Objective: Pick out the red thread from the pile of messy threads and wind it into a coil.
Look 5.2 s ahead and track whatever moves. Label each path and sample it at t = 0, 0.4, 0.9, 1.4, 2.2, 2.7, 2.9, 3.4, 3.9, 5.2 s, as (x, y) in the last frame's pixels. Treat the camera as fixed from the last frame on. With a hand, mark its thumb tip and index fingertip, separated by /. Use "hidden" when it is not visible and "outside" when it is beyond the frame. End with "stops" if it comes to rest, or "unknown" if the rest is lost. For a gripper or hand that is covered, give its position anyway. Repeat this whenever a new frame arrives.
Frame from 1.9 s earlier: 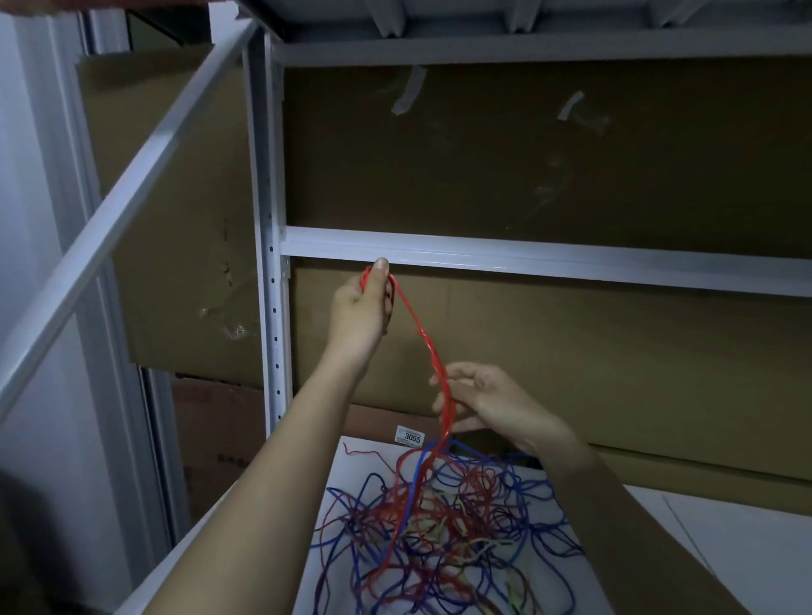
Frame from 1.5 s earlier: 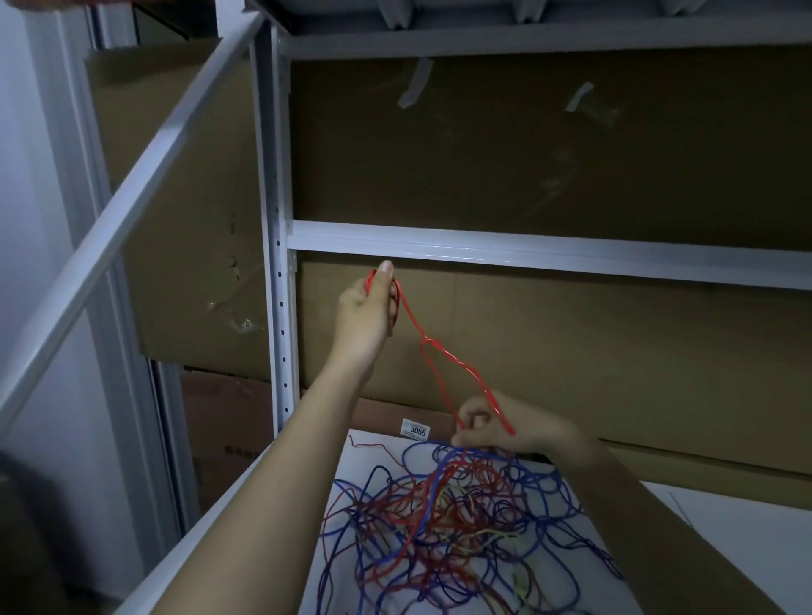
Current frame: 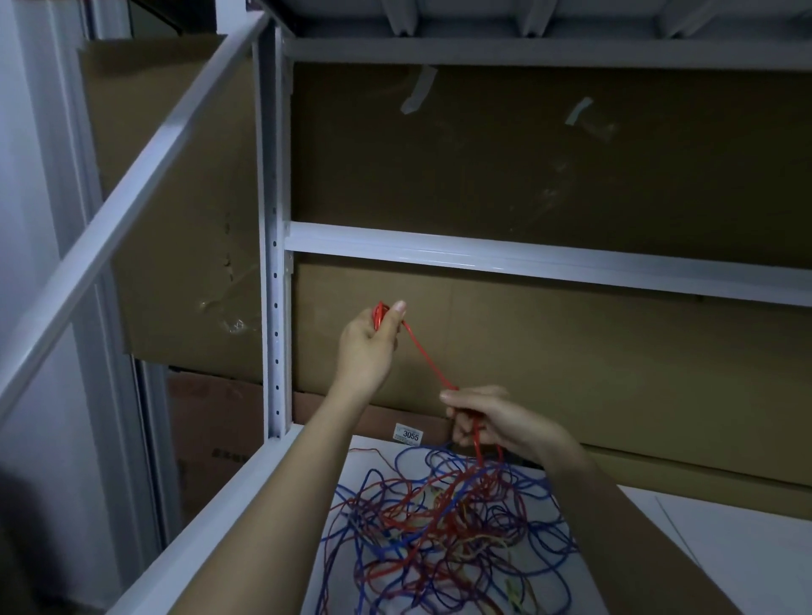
red thread: (409, 334) (417, 324) (406, 327) (404, 317) (415, 324) (417, 303) (427, 294) (441, 327) (449, 334) (418, 325)
left hand: (400, 301)/(392, 335) (408, 290)/(408, 323) (384, 297)/(389, 330) (383, 284)/(390, 315) (407, 308)/(403, 339) (410, 286)/(398, 318) (425, 280)/(413, 310) (432, 313)/(423, 345) (431, 315)/(425, 347) (405, 288)/(408, 320)
right hand: (433, 401)/(440, 419) (454, 407)/(448, 405) (461, 374)/(447, 387) (455, 385)/(447, 381) (479, 325)/(493, 310) (497, 302)/(496, 279) (516, 267)/(508, 275) (568, 299)/(570, 288) (592, 325)/(578, 314) (500, 390)/(482, 378)

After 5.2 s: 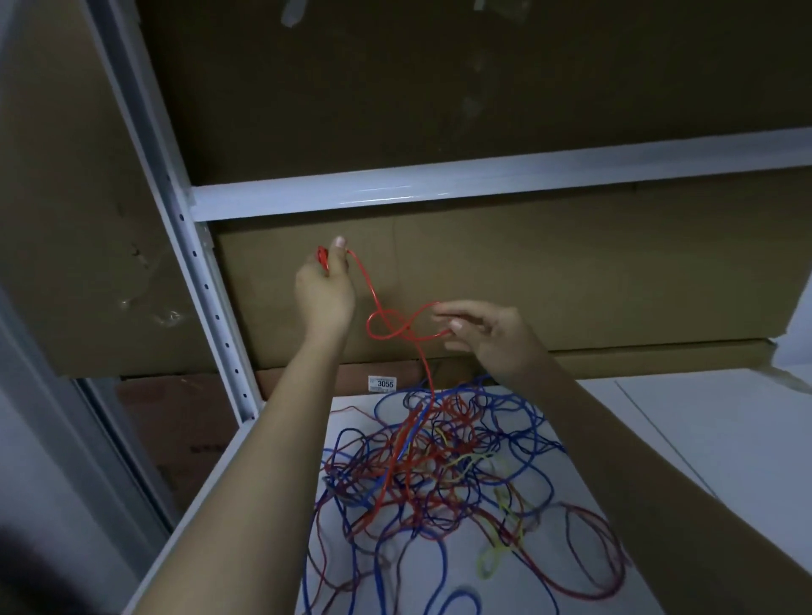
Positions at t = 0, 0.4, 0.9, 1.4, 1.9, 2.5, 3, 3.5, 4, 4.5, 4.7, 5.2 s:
red thread: (355, 273) (357, 250) (329, 245) (346, 255) (349, 240) (376, 313) (361, 318) (400, 385) (355, 346) (306, 310) (290, 304) (318, 305)
left hand: (333, 236)/(344, 269) (341, 227)/(350, 264) (320, 223)/(329, 259) (329, 202)/(328, 240) (329, 206)/(348, 204) (392, 318)/(380, 333) (379, 320)/(359, 340) (422, 391)/(399, 410) (373, 340)/(351, 372) (323, 298)/(318, 327) (307, 293)/(299, 326) (330, 294)/(324, 328)
right hand: (454, 321)/(434, 313) (458, 285)/(449, 278) (412, 326)/(442, 327) (484, 309)/(463, 294) (427, 342)/(406, 330) (411, 309)/(398, 320) (399, 307)/(395, 328) (445, 364)/(434, 374) (424, 369)/(424, 352) (431, 353)/(454, 397) (436, 331)/(449, 342) (466, 322)/(447, 332)

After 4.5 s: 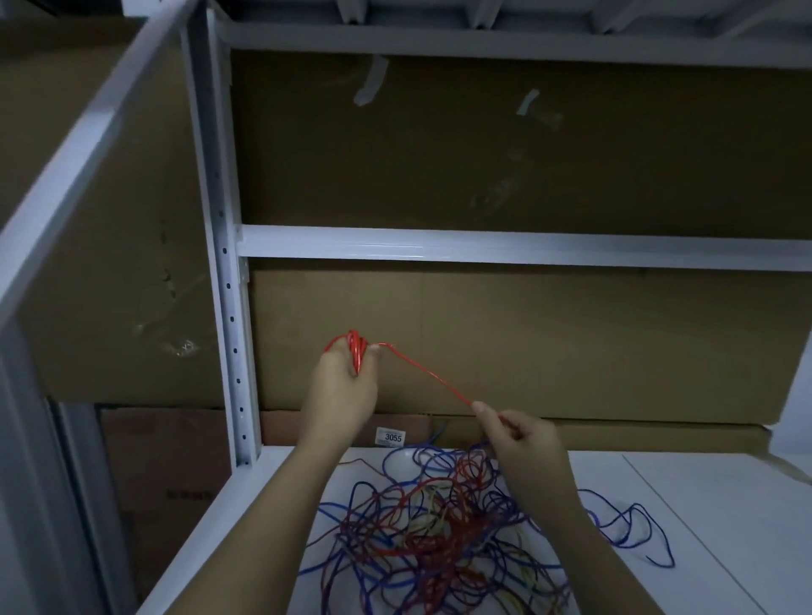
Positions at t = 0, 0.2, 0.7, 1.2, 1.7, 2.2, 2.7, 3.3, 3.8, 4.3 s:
red thread: (358, 350) (342, 343) (361, 347) (340, 358) (383, 385) (384, 368) (408, 408) (389, 353) (398, 358) (402, 401)
left hand: (373, 340)/(362, 368) (360, 333)/(348, 365) (376, 338)/(367, 369) (349, 347)/(342, 374) (392, 375)/(392, 406) (390, 357)/(397, 350) (421, 390)/(417, 420) (373, 321)/(382, 340) (427, 369)/(413, 378) (426, 406)/(393, 424)
right hand: (477, 404)/(501, 451) (480, 383)/(488, 395) (499, 378)/(481, 386) (446, 436)/(449, 441) (497, 354)/(486, 370) (414, 440)/(403, 427) (433, 414)/(443, 415) (433, 410)/(425, 426) (422, 431)/(417, 412) (420, 410)/(432, 395)

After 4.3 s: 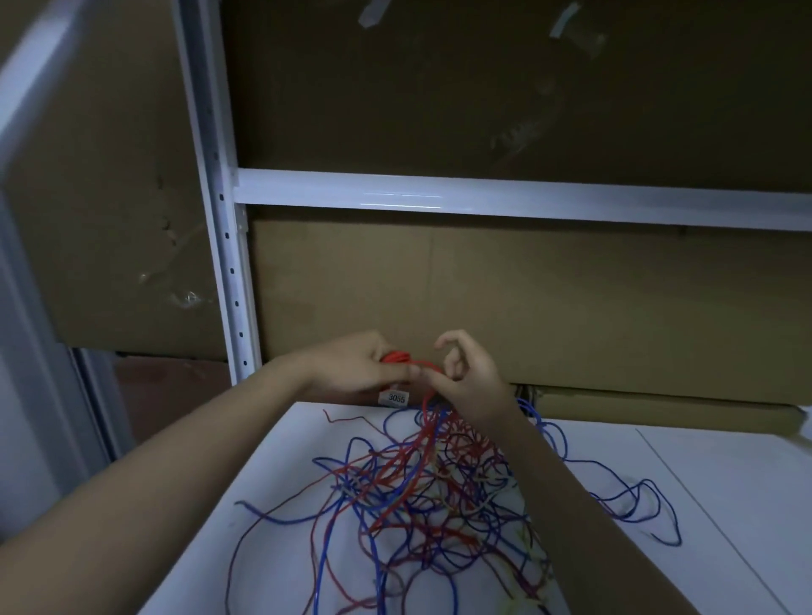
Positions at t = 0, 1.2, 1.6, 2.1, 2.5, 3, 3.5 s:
red thread: (398, 361) (401, 299) (375, 324) (409, 333) (351, 313) (388, 387) (386, 389)
left hand: (423, 367)/(386, 385) (376, 255)/(392, 278) (374, 297)/(371, 300) (401, 294)/(412, 325) (331, 281)/(344, 289) (401, 359)/(392, 403) (381, 354)/(389, 401)
right hand: (418, 371)/(431, 357) (456, 437)/(451, 454) (504, 426)/(508, 439) (494, 349)/(479, 365) (457, 423)/(454, 431) (458, 388)/(454, 382) (426, 352)/(424, 371)

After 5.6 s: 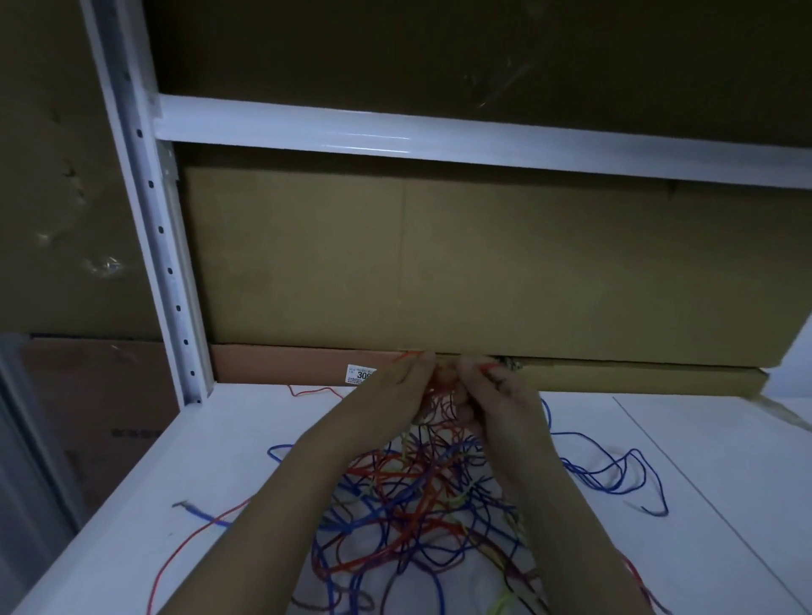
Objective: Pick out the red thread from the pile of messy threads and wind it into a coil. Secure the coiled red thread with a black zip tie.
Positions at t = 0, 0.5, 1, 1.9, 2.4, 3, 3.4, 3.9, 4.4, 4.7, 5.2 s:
red thread: (438, 374) (472, 406) (569, 429) (742, 506) outside outside outside outside outside outside outside
right hand: (454, 360)/(451, 386) (485, 373)/(458, 365) (591, 402)/(562, 404) (758, 477)/(732, 478) outside outside outside outside outside outside outside

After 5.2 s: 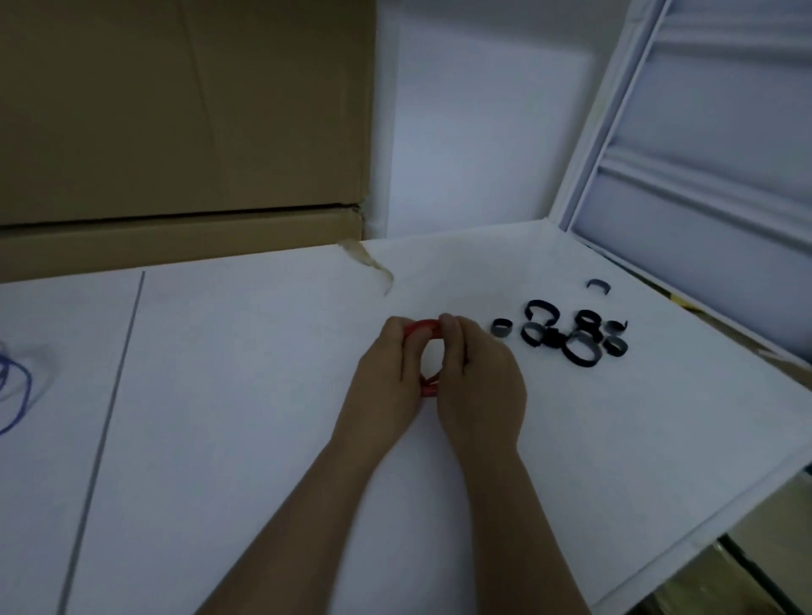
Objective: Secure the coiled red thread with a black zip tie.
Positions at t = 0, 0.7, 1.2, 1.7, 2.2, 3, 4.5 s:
red thread: (429, 358) (441, 368) (439, 358) (501, 294) (518, 300) (521, 309) (535, 309)
black strap tie: (501, 327) (501, 327) (520, 295) (556, 272) (561, 276) (569, 254) (556, 270)
left hand: (418, 326)/(436, 334) (424, 337)/(435, 347) (418, 326)/(432, 341) (480, 260)/(492, 266) (498, 270)/(508, 277) (511, 278)/(527, 275) (539, 270)/(554, 276)
right hand: (451, 318)/(436, 328) (523, 319)/(513, 305) (528, 291)/(520, 289) (554, 278)/(563, 270) (556, 292)/(569, 280) (569, 263)/(573, 253) (553, 276)/(560, 256)

